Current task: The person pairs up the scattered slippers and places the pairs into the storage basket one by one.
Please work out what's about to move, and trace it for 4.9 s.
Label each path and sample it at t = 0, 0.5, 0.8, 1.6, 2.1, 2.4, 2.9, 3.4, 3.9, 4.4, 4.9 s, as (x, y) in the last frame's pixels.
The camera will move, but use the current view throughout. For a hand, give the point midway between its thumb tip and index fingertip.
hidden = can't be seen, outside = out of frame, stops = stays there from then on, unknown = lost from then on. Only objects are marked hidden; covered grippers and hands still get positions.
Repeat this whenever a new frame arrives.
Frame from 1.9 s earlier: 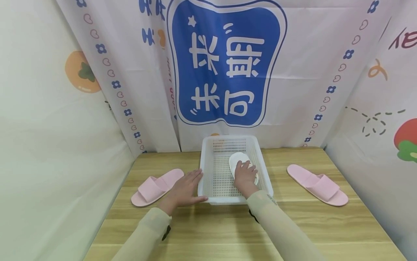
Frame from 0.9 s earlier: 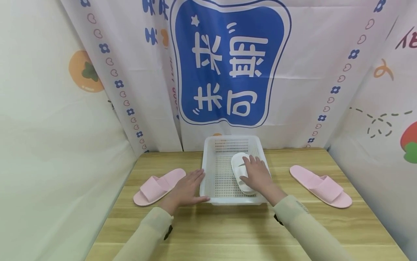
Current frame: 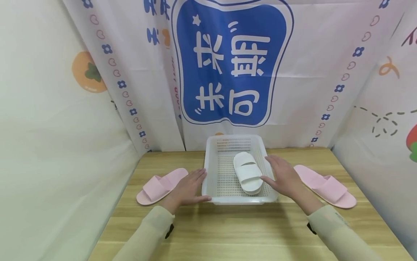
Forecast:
left hand: (202, 184) (195, 181) (187, 179) (162, 177) (157, 183) stops
right hand: (258, 167) (277, 170) (288, 172) (314, 177) (315, 184) (313, 187) (314, 188) (316, 188) (316, 187) (316, 187) (318, 185)

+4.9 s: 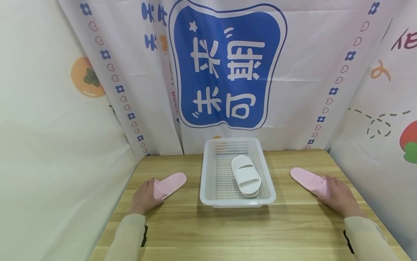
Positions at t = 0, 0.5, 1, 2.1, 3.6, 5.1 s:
pink slipper: (160, 189) (160, 189) (160, 184) (168, 169) (197, 166) (213, 169)
pink slipper: (320, 188) (322, 184) (322, 176) (316, 165) (299, 158) (270, 164)
left hand: (153, 189) (153, 189) (152, 185) (161, 172) (187, 167) (202, 170)
right hand: (315, 186) (317, 183) (317, 177) (312, 166) (298, 161) (273, 170)

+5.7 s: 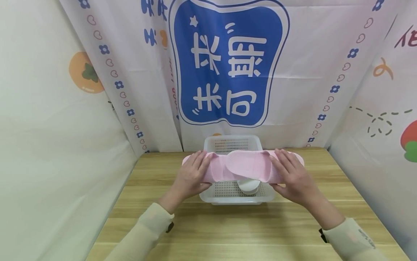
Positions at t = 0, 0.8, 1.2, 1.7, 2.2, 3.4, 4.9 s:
pink slipper: (215, 167) (216, 169) (217, 170) (218, 171) (220, 173) (222, 175) (227, 177)
pink slipper: (263, 166) (255, 170) (253, 171) (251, 173) (249, 174) (245, 175) (246, 178)
left hand: (206, 169) (211, 170) (213, 171) (216, 172) (218, 173) (221, 176) (226, 177)
right hand: (265, 171) (258, 175) (255, 176) (252, 178) (250, 178) (243, 179) (241, 181)

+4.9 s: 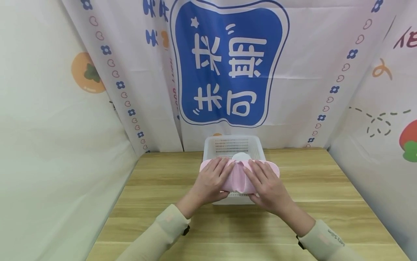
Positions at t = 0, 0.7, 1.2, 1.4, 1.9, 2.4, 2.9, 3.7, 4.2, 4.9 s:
pink slipper: (246, 177) (245, 179) (245, 179) (245, 179) (245, 180) (245, 183) stops
right hand: (241, 180) (239, 183) (239, 183) (239, 183) (242, 187) (244, 192) (243, 194) stops

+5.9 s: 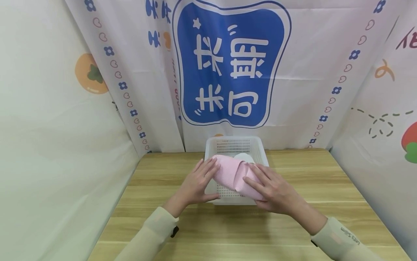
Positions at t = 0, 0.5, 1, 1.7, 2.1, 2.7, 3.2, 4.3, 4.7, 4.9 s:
pink slipper: (229, 172) (231, 167) (232, 162) (232, 156) (230, 153) (227, 152) (227, 150) (226, 153) (224, 156) (223, 158)
pink slipper: (246, 181) (247, 176) (247, 172) (245, 167) (241, 164) (237, 163) (234, 160) (230, 162) (227, 166) (226, 168)
left hand: (213, 181) (206, 181) (202, 183) unknown
right hand: (243, 189) (246, 183) (246, 179) (241, 173) (237, 171) (232, 167) (229, 164) (219, 162) (217, 164) (216, 165)

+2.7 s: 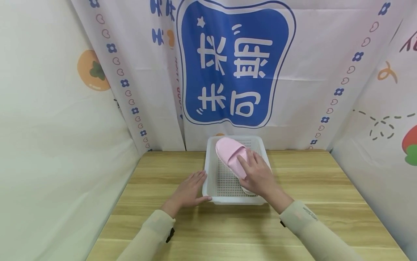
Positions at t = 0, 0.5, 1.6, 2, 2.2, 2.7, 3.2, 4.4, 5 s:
pink slipper: (229, 152) (229, 149) (227, 152) (225, 155) (224, 157) (224, 160) stops
pink slipper: (239, 162) (236, 160) (232, 162) (229, 165) (228, 167) (226, 170) stops
right hand: (234, 167) (230, 164) (220, 162) (218, 163) (217, 164) (215, 166) (214, 167) (214, 170) (214, 171)

